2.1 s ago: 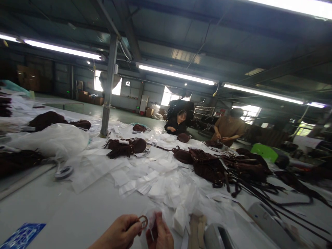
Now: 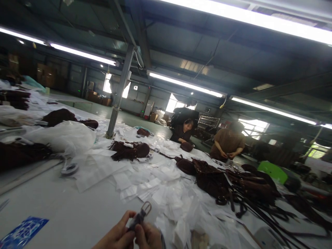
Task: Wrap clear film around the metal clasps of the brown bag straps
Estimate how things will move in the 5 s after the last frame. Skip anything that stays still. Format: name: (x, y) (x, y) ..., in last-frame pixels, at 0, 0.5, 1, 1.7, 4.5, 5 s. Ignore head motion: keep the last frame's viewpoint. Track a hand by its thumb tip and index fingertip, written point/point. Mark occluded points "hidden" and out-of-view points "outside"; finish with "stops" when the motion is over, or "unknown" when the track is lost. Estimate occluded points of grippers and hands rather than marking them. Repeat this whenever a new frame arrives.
brown strap with metal buckle: (139, 219) (138, 226) (134, 225) (119, 238) (115, 239) (113, 240)
clear film sleeve: (143, 214) (143, 218) (139, 216) (133, 222) (124, 227) (119, 232)
left hand: (137, 225)/(137, 218) (131, 231)/(134, 220) (130, 228)/(133, 219) (111, 246)/outside unknown
right hand: (138, 224)/(133, 231) (143, 221)/(134, 239) unknown

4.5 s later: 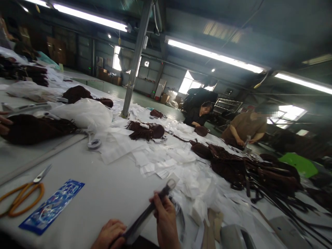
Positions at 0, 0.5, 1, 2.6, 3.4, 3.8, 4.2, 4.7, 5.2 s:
brown strap with metal buckle: (146, 214) (143, 214) (150, 212) (149, 203) (146, 209) (146, 212) (149, 216) (150, 221) (150, 226)
clear film sleeve: (153, 205) (148, 207) (155, 205) (149, 201) (147, 207) (147, 210) (150, 216) (150, 220) (150, 225)
right hand: (155, 194)/(154, 193) (147, 199)/(149, 196) (156, 194)/(153, 196) (161, 186)/(151, 187) (150, 205)/(145, 203) (149, 210)/(147, 203) (147, 212)/(143, 208) (149, 238)/(145, 220) (148, 231)/(146, 220)

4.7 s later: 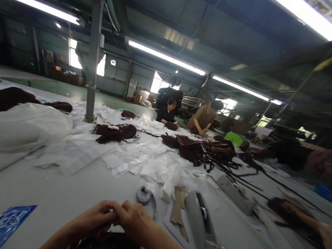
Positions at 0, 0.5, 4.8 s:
right hand: (120, 220)/(115, 207) (120, 216)/(117, 208) (127, 207)/(124, 208)

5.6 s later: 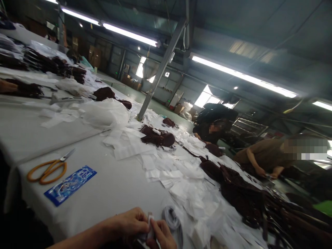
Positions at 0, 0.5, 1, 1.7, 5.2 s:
brown strap with metal buckle: (145, 237) (141, 239) (149, 231) hidden (146, 222)
clear film sleeve: (145, 237) (141, 239) (149, 232) hidden (147, 222)
small brown and white paper band: (150, 225) (148, 225) (148, 222) hidden (143, 223)
left hand: (147, 226)/(144, 233) (150, 217)/(144, 224) (147, 240)/(149, 230) (148, 229)/(149, 229) (148, 224)/(142, 222)

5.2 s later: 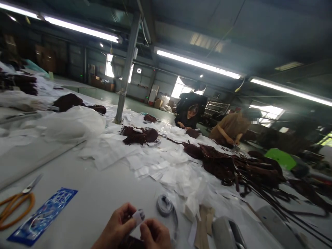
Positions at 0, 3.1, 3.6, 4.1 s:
brown strap with metal buckle: (139, 216) (128, 206) stops
clear film sleeve: (140, 216) (129, 205) stops
brown drawstring bag: (133, 243) (140, 245) (136, 244) (132, 245)
small brown and white paper band: (137, 219) (126, 203) stops
left hand: (140, 217)/(135, 218) (157, 233)/(150, 248) outside outside
right hand: (142, 223)/(139, 231) (168, 223)/(160, 225) (158, 217)/(156, 236) (153, 218)/(154, 234)

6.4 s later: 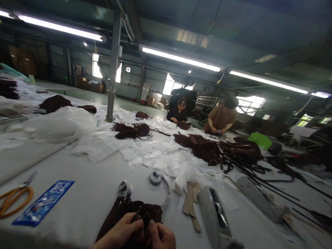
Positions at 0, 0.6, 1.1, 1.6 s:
brown strap with metal buckle: (124, 188) (121, 195) (119, 200) (114, 205)
clear film sleeve: (125, 187) (122, 194) (119, 199) (115, 203)
brown drawstring bag: (131, 221) (129, 219) (127, 217) (118, 216)
small brown and white paper band: (122, 185) (121, 189) (121, 191) (119, 192)

